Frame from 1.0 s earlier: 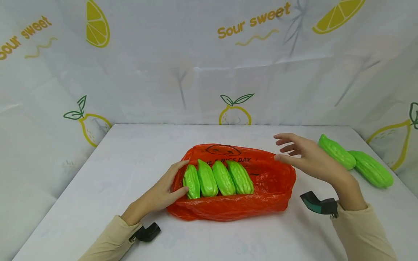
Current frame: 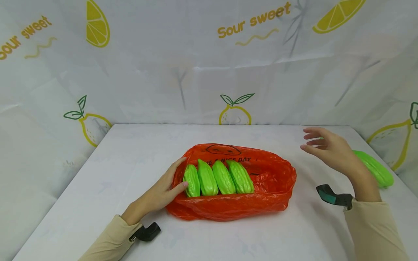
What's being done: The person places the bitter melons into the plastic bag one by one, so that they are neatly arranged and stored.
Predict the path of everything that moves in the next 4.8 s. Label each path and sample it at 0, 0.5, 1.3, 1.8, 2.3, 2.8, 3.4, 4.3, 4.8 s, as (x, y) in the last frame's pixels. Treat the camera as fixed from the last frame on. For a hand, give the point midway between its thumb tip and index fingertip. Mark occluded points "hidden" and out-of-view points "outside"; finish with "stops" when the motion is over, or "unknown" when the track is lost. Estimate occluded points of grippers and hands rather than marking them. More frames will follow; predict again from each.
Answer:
green bitter melon: (336, 150) (336, 150) (336, 150) (335, 151) (336, 151) (332, 153) (327, 157) (319, 154) (317, 151)
right hand: (309, 139) (320, 140) (333, 143) (336, 147) (340, 149) (336, 153) (331, 156) (321, 151) (318, 147)

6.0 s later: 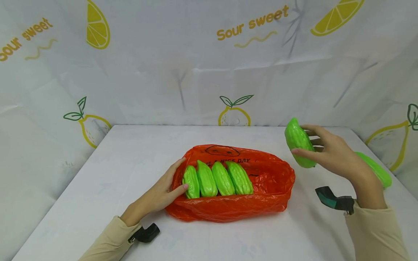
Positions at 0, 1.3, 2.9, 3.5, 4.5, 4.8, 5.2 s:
green bitter melon: (300, 144) (267, 156) (256, 173) (256, 174) stops
right hand: (303, 139) (267, 154) (256, 168) (258, 172) (262, 169) (268, 164) (282, 156)

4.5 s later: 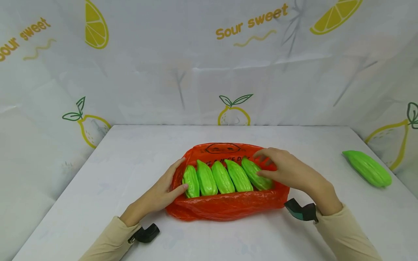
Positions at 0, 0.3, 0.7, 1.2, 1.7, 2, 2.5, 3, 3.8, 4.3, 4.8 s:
green bitter melon: (369, 169) (369, 169) (369, 169) (369, 169) (369, 169) (369, 169) (369, 169) (369, 169) (364, 165) (359, 166) (354, 166)
right hand: (262, 168) (268, 163) (282, 155) (298, 149) (313, 149) (318, 150) (334, 150) (350, 151) (364, 159) (361, 159) (356, 158)

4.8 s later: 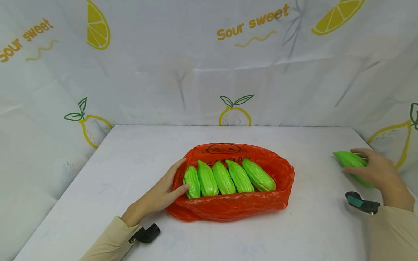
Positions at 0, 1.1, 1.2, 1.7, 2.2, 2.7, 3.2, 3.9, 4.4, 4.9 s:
green bitter melon: (356, 167) (332, 159) (330, 158) (318, 153) (307, 148) (298, 148) (289, 146) (276, 150) (254, 164) (243, 173)
right hand: (358, 159) (333, 154) (331, 153) (319, 150) (310, 147) (301, 146) (295, 146) (279, 150) (257, 166) (245, 176)

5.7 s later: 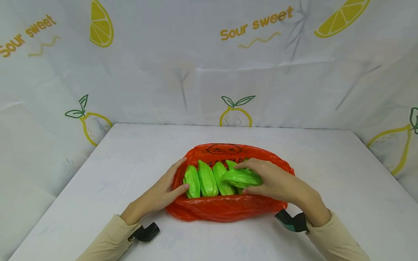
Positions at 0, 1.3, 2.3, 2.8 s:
green bitter melon: (243, 178) (242, 199) (241, 203) hidden
right hand: (244, 182) (248, 200) (247, 206) unknown

